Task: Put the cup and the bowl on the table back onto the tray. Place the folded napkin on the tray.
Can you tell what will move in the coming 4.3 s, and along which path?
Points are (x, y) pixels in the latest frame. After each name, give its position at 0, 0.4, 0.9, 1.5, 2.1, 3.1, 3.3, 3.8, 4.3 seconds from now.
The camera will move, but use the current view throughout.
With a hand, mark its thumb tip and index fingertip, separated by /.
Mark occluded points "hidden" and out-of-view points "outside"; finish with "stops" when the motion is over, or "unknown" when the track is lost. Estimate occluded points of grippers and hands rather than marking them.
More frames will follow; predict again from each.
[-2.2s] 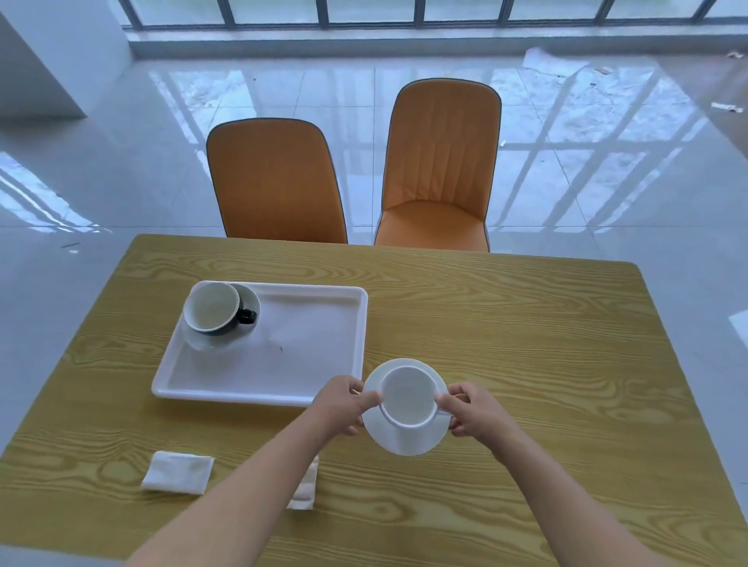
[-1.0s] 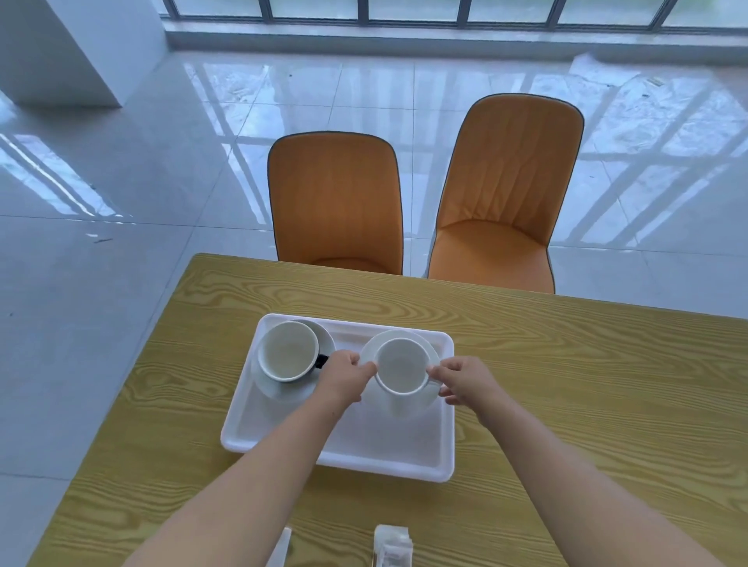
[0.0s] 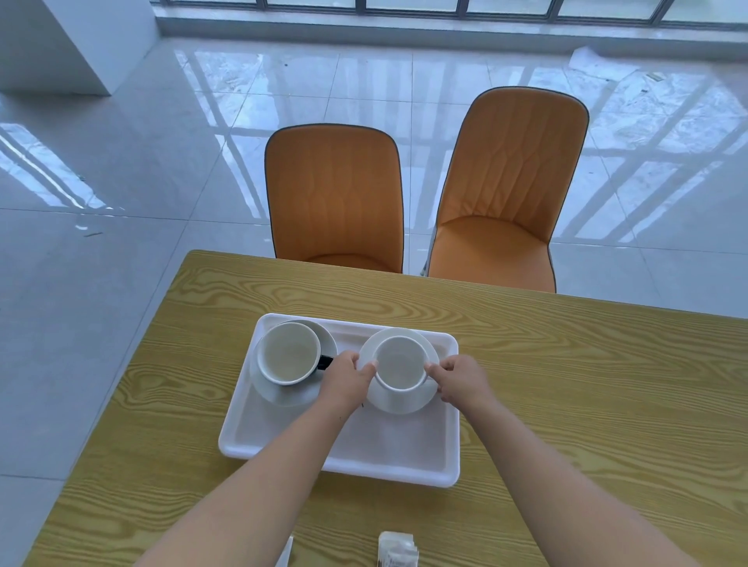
folded white napkin: (285, 553) (285, 553) (285, 553) (285, 553) (285, 553) (285, 553) (261, 547) (261, 538) (273, 491)
left hand: (374, 359)/(365, 360) (376, 366)/(367, 363) (377, 419)/(360, 389) (368, 518)/(346, 465) (298, 561)/(291, 505) (226, 542)/(233, 511) (230, 535)/(232, 517) (229, 537)/(223, 538) (247, 478)/(246, 464)
right hand: (426, 366)/(442, 378) (426, 369)/(437, 381) (413, 424)/(438, 397) (424, 524)/(445, 464) (355, 556)/(377, 506) (271, 551)/(293, 522) (273, 546)/(292, 526) (283, 545)/(287, 546) (297, 497)/(302, 492)

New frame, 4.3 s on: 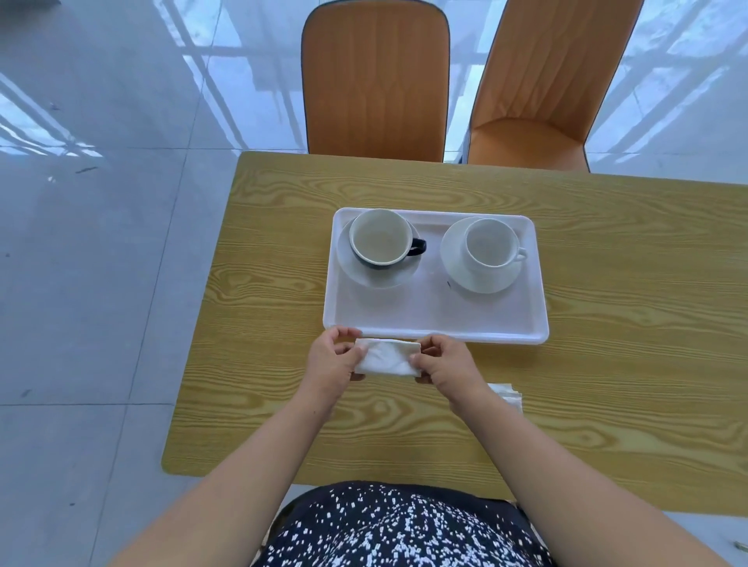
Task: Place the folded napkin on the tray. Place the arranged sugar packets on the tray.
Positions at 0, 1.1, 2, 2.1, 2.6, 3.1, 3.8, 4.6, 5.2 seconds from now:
folded white napkin: (387, 357) (379, 314) stops
white sugar packet: (511, 401) (511, 401) (511, 401) (511, 401) (511, 401) (511, 401) (509, 416) (475, 418) (468, 410)
left hand: (364, 347)/(359, 336) (356, 302)/(338, 267) (375, 322)/(366, 299) (384, 332)/(373, 305) (426, 375)/(414, 348) (487, 402)/(471, 378) (494, 428)/(485, 411) (483, 419)/(491, 414) (474, 408)/(483, 401)
right hand: (409, 360)/(416, 354) (403, 302)/(411, 309) (409, 325)/(420, 320) (415, 335)/(425, 328) (475, 385)/(481, 370) (526, 401)/(531, 393) (510, 414)/(535, 425) (482, 425)/(504, 436) (501, 406)/(533, 409)

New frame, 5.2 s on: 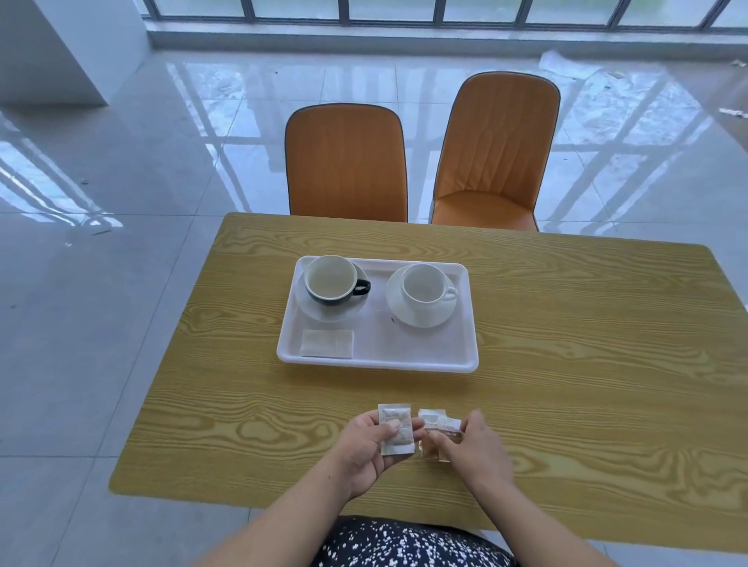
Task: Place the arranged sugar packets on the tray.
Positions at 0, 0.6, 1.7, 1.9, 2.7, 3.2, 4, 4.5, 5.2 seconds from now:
brown sugar packet: (444, 437) (450, 446) (401, 438) (394, 436) (390, 433) hidden hidden hidden hidden
brown sugar packet: (429, 426) (429, 426) (429, 426) (432, 436) (442, 438) (419, 428) (398, 421) (386, 417) (392, 440)
left hand: (398, 424)/(409, 419) (394, 427)/(404, 418) (403, 430)/(410, 424) (396, 426)/(401, 422) (393, 426)/(399, 420) (412, 415)/(417, 413) (393, 418)/(399, 410) (391, 415)/(399, 408) (392, 428)/(399, 422)
right hand: (432, 429)/(462, 432) (455, 437)/(464, 443) (423, 424)/(435, 430) (437, 423)/(454, 425) (450, 430)/(455, 439) (415, 419)/(422, 426) (432, 423)/(451, 430) (441, 429)/(452, 439) (438, 433)/(454, 444)

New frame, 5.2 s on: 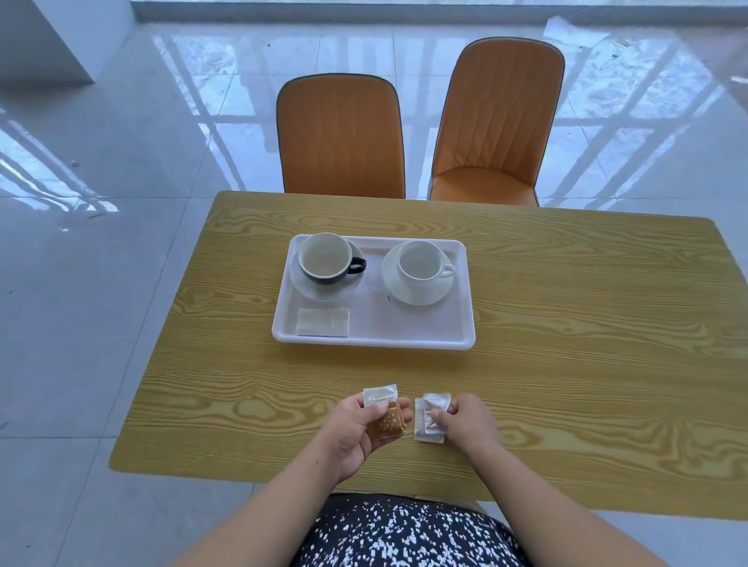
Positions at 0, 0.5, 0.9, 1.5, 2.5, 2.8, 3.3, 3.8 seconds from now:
white sugar packet: (436, 412) (440, 405) (409, 409) (391, 418) (383, 411) (412, 411) hidden hidden
white sugar packet: (424, 428) (424, 428) (424, 428) (431, 427) (443, 392) (421, 382) (420, 381) (413, 338)
left hand: (388, 404)/(395, 398) (396, 408)/(402, 399) (381, 376)/(411, 392) (394, 407)/(405, 402) (386, 402)/(392, 395) (394, 375)/(418, 386) (430, 367)/(438, 369) (417, 324)/(420, 326)
right hand: (435, 409)/(450, 419) (440, 403)/(452, 417) (412, 397)/(421, 410) (431, 405)/(443, 413) (452, 395)/(461, 400) (431, 384)/(441, 385) (436, 371)/(447, 365) (418, 334)/(429, 342)

